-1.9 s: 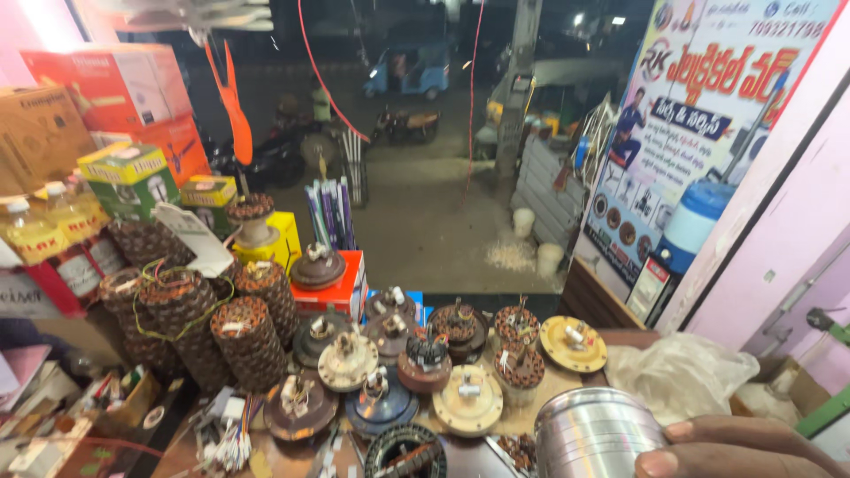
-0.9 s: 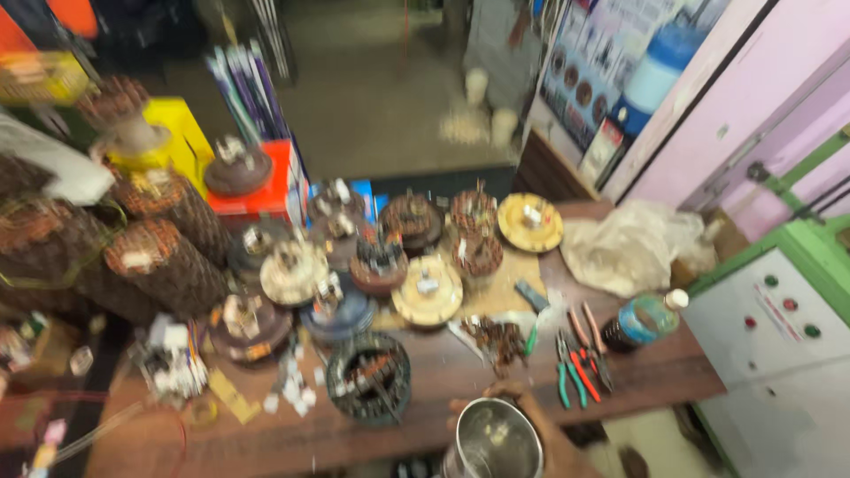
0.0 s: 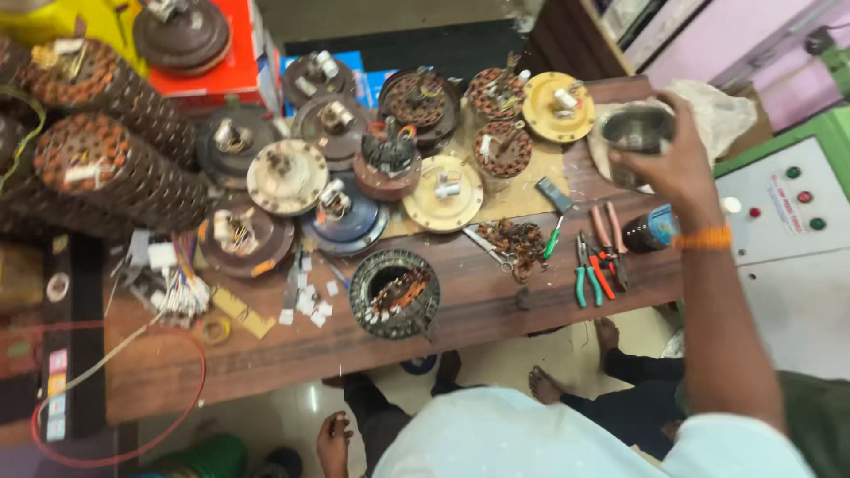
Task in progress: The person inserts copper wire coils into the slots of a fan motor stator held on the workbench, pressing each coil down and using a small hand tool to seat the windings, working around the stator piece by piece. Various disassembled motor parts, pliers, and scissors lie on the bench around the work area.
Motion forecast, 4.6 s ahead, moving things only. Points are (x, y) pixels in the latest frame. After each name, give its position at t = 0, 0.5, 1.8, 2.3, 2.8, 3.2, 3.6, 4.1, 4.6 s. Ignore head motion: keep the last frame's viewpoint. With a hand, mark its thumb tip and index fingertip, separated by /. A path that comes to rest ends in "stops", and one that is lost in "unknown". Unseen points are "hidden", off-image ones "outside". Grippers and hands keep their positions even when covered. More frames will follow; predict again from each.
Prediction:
steel cup: (636, 142) (601, 305) (571, 280) stops
left hand: (345, 383)/(347, 379) (366, 403)/(369, 405) (373, 405)/(370, 401) (360, 381)/(356, 374) (401, 334)/(389, 305) (385, 326)/(387, 297) (385, 323)/(387, 296) (393, 326)/(388, 293) (409, 310)/(400, 284)
right hand: (602, 166)/(644, 109) (576, 307)/(636, 267) (510, 357)/(523, 371) (507, 334)/(501, 320) (446, 300)/(438, 291) (442, 301)/(434, 297) (418, 312)/(416, 291) (406, 317)/(407, 309) (436, 312)/(432, 312)

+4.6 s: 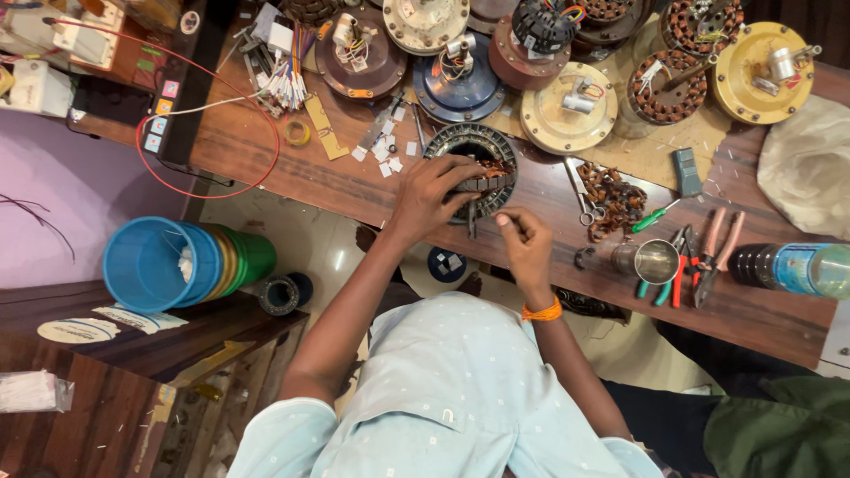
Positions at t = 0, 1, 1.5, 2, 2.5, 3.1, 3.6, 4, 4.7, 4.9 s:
left hand: (474, 198)/(479, 167) (475, 189)/(475, 166) (477, 156)/(486, 154) (469, 169)/(482, 163) (475, 184)/(475, 168) (468, 208)/(473, 168) (470, 204)/(472, 172) (469, 200)/(474, 175) (478, 203)/(478, 174) (483, 203)/(479, 176)
right hand: (497, 213)/(493, 212) (500, 141)/(484, 135) (494, 172)/(488, 171) (462, 230)/(462, 230) (479, 239)/(476, 245) (497, 225)/(479, 217) (478, 214)/(469, 217) (494, 219)/(488, 219) (498, 200)/(494, 196) (492, 228)/(489, 224)

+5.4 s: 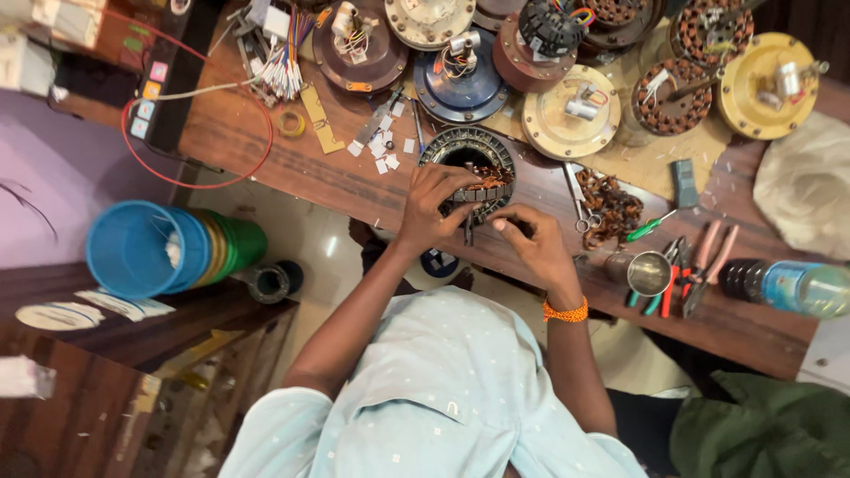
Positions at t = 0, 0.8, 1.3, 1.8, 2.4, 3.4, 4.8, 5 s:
left hand: (474, 205)/(474, 179) (481, 200)/(476, 171) (479, 199)/(472, 172) (479, 189)/(473, 167) (472, 175)/(478, 169) (455, 173)/(460, 172) (450, 184)/(456, 179) (453, 182)/(460, 179)
right hand: (497, 223)/(494, 220) (498, 155)/(498, 156) (498, 159)/(508, 158) (481, 130)/(491, 129) (496, 162)/(501, 164) (482, 183)/(481, 179) (489, 214)/(476, 209) (474, 213)/(465, 212)

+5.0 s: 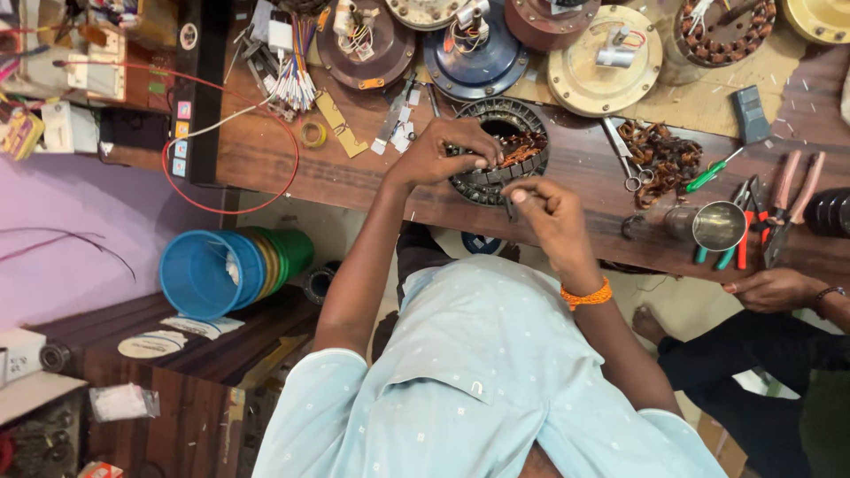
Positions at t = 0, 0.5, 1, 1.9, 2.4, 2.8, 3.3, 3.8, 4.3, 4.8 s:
copper-wound fan stator with shaft: (503, 165) (502, 165) (505, 165) (504, 148) (506, 140) (506, 143) (502, 144) (497, 144) (506, 143) (509, 147)
left hand: (487, 167)/(493, 162) (491, 166)/(497, 156) (508, 182)/(495, 158) (515, 161)/(520, 130) (513, 153)/(516, 123) (515, 156)/(514, 123) (507, 158)/(509, 127) (501, 158)/(503, 126) (514, 157)/(518, 126) (518, 161)/(525, 129)
right hand: (514, 194)/(504, 195) (505, 195)/(501, 206) (509, 190)/(508, 206) (509, 199)/(505, 194) (537, 165)/(523, 179) (534, 167)/(525, 180) (527, 177)/(519, 183) (526, 191)/(517, 201) (533, 184)/(519, 178) (535, 169)/(522, 173)

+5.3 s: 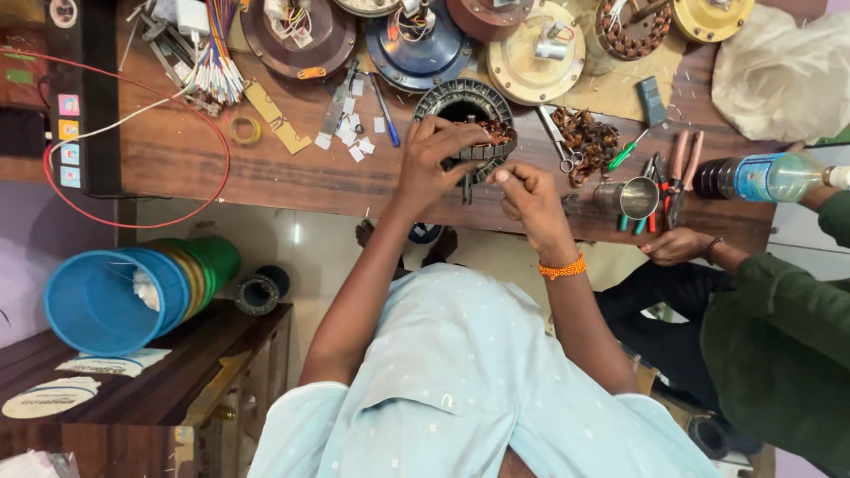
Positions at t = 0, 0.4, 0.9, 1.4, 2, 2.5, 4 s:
left hand: (480, 169)/(485, 132) (485, 166)/(483, 138) (481, 164)/(477, 138) (485, 136)/(480, 113) (464, 139)/(472, 128) (457, 138)/(469, 128) (467, 162)/(471, 134)
right hand: (501, 175)/(493, 185) (504, 176)/(496, 184) (502, 149)/(489, 150) (510, 109)/(488, 103) (463, 180)/(453, 198) (475, 164)/(471, 162) (490, 166)/(483, 165)

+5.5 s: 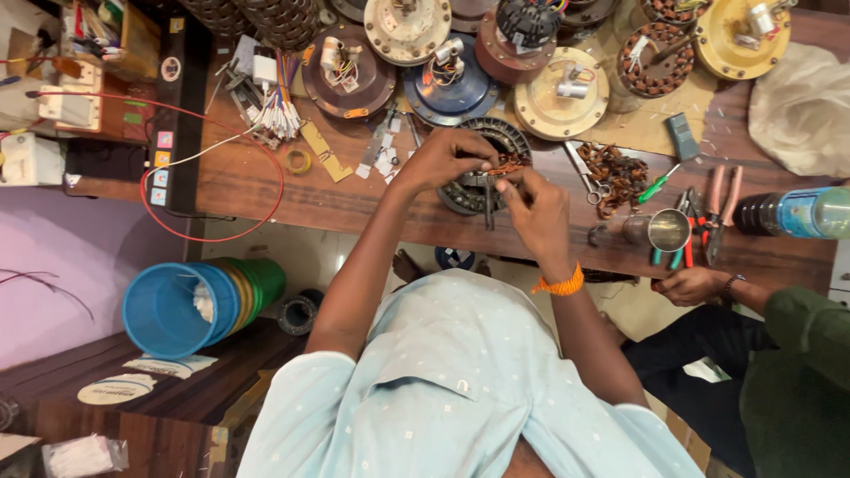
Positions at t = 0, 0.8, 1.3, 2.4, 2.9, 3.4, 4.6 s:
left hand: (488, 169)/(495, 159) (502, 194)/(502, 165) (509, 174)/(499, 152) (488, 182)/(490, 163) (490, 194)/(494, 170) (495, 195)/(496, 166) (485, 175)/(489, 164)
right hand: (498, 181)/(505, 181) (527, 194)/(530, 191) (514, 155)/(521, 149) (496, 193)/(498, 197) (517, 202)/(514, 201) (509, 167)/(513, 161) (488, 203)/(488, 206)

